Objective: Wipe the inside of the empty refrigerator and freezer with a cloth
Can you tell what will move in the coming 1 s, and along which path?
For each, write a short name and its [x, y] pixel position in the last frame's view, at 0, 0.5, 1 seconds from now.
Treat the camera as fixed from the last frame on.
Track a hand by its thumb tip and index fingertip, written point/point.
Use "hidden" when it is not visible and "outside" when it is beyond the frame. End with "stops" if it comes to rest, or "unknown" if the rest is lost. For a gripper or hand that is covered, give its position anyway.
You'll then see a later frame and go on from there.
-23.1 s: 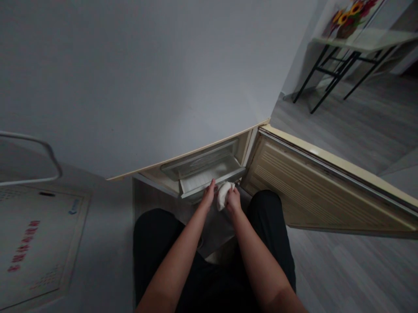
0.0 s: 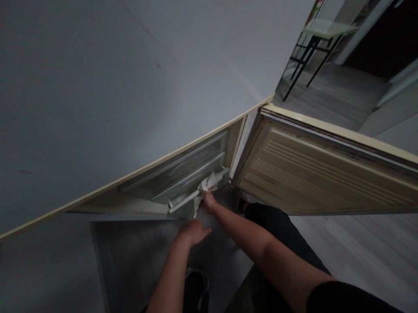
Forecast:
white cloth: hidden [200, 200] [206, 241]
left hand: [210, 230]/[203, 236] [197, 226]/[195, 227] [194, 229]/[203, 211]

